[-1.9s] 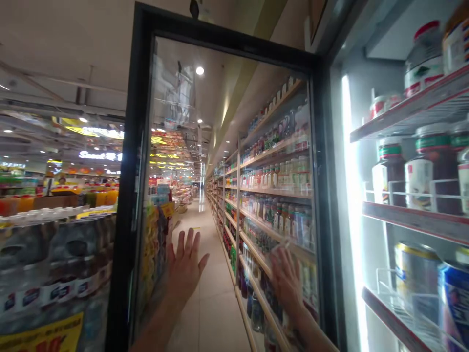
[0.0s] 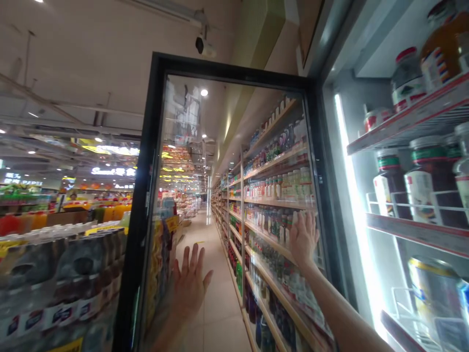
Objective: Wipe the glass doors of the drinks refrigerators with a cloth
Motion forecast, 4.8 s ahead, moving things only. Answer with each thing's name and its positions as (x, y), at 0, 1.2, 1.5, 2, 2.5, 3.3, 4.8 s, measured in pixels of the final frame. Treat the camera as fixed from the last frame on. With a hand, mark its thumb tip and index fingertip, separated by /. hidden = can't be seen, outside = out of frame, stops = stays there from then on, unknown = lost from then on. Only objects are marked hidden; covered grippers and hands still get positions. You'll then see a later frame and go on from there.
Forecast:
small white cloth: (304, 224) (271, 204) (289, 194) (262, 182) (274, 176) (232, 185) (176, 203)
left hand: (207, 269)/(202, 250) (204, 253)/(206, 217) (204, 220)/(197, 196) (202, 205)/(195, 182) (199, 202)/(191, 178) (242, 200)/(238, 184) (185, 227)/(193, 214)
right hand: (290, 231)/(293, 216) (273, 214)/(265, 201) (282, 199)/(280, 186) (265, 190)/(257, 179) (266, 182)/(263, 170) (245, 199)/(247, 180) (245, 202)/(246, 184)

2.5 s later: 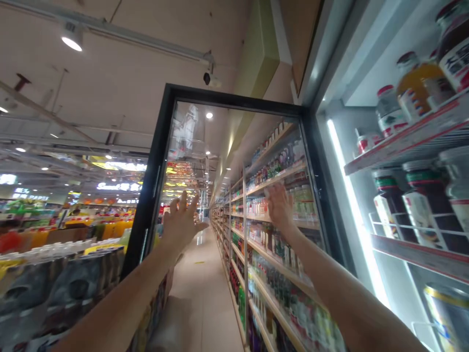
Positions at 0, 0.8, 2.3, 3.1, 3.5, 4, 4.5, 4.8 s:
small white cloth: (276, 195) (235, 204) (181, 223) (202, 237) (217, 245) (197, 201) (217, 210) (196, 197)
left hand: (203, 221)/(196, 197) (244, 219)/(241, 203) (189, 247)/(197, 233) (201, 247)/(210, 234) (208, 250)/(221, 239) (206, 217)/(212, 204) (214, 218)/(224, 206) (207, 203)/(210, 190)
right hand: (268, 201)/(265, 189) (247, 218)/(249, 199) (248, 221)/(249, 203) stops

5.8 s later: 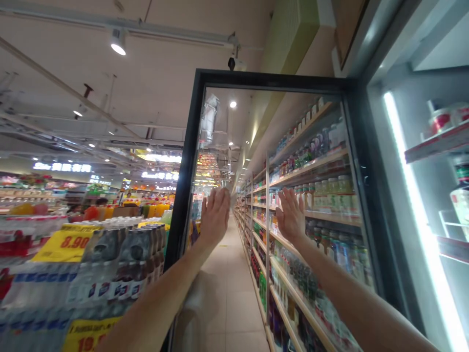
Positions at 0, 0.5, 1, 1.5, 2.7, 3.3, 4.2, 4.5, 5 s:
small white cloth: (219, 199) (228, 230) (234, 208) (245, 202) (235, 264) (219, 220) (215, 187) (226, 187) (223, 176)
left hand: (227, 212)/(231, 196) (223, 239)/(234, 229) (237, 225)/(245, 212) (248, 215)/(257, 204) (226, 268)/(239, 257) (220, 239)/(229, 226) (225, 201)/(226, 187) (232, 198)/(237, 184) (234, 187)/(236, 172)

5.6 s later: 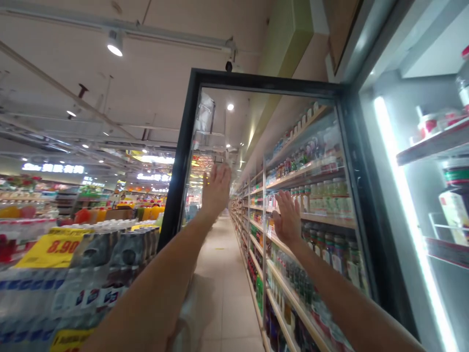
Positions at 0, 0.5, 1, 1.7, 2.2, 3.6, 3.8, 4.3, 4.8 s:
small white cloth: (221, 175) (236, 183) (235, 194) (245, 181) (244, 174) (268, 203) (313, 196) (270, 210) (304, 213)
left hand: (232, 186)/(234, 173) (237, 192)/(241, 179) (236, 205)/(239, 186) (222, 204)/(220, 185) (230, 210)/(226, 192) (239, 214)/(225, 194) (238, 213)/(226, 197) unknown
right hand: (275, 211)/(275, 194) (275, 212)/(275, 194) (275, 212)/(276, 194) (247, 193)/(240, 182) (237, 183)/(246, 173) (276, 213)/(266, 200) (297, 202)/(299, 188) (279, 220)/(271, 205) (293, 221)/(289, 206)

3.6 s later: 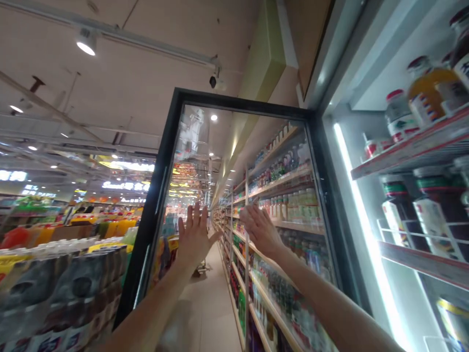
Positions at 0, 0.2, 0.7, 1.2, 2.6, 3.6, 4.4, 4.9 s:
small white cloth: (249, 215) (290, 207) (251, 222) (282, 224) (286, 241) (287, 224) (296, 237) (267, 250)
right hand: (256, 225)/(247, 213) (276, 213)/(278, 200) (259, 232)/(252, 217) (272, 233)/(269, 217) (280, 255)/(274, 238) (289, 232)/(282, 217) (283, 250)/(283, 232) (273, 263)/(264, 247)

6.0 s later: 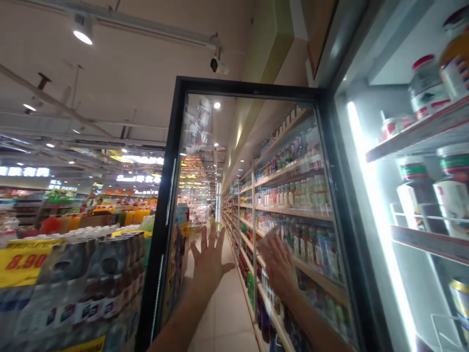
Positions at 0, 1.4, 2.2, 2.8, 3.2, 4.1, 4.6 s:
small white cloth: (269, 242) (322, 254) (306, 209) (277, 190) (269, 175) (176, 197) (198, 228)
right hand: (269, 257)/(260, 242) (304, 265)/(305, 247) (297, 218)/(296, 203) (267, 201)/(260, 188) (254, 187)/(252, 174) (179, 208)/(166, 201) (205, 241)/(188, 239)

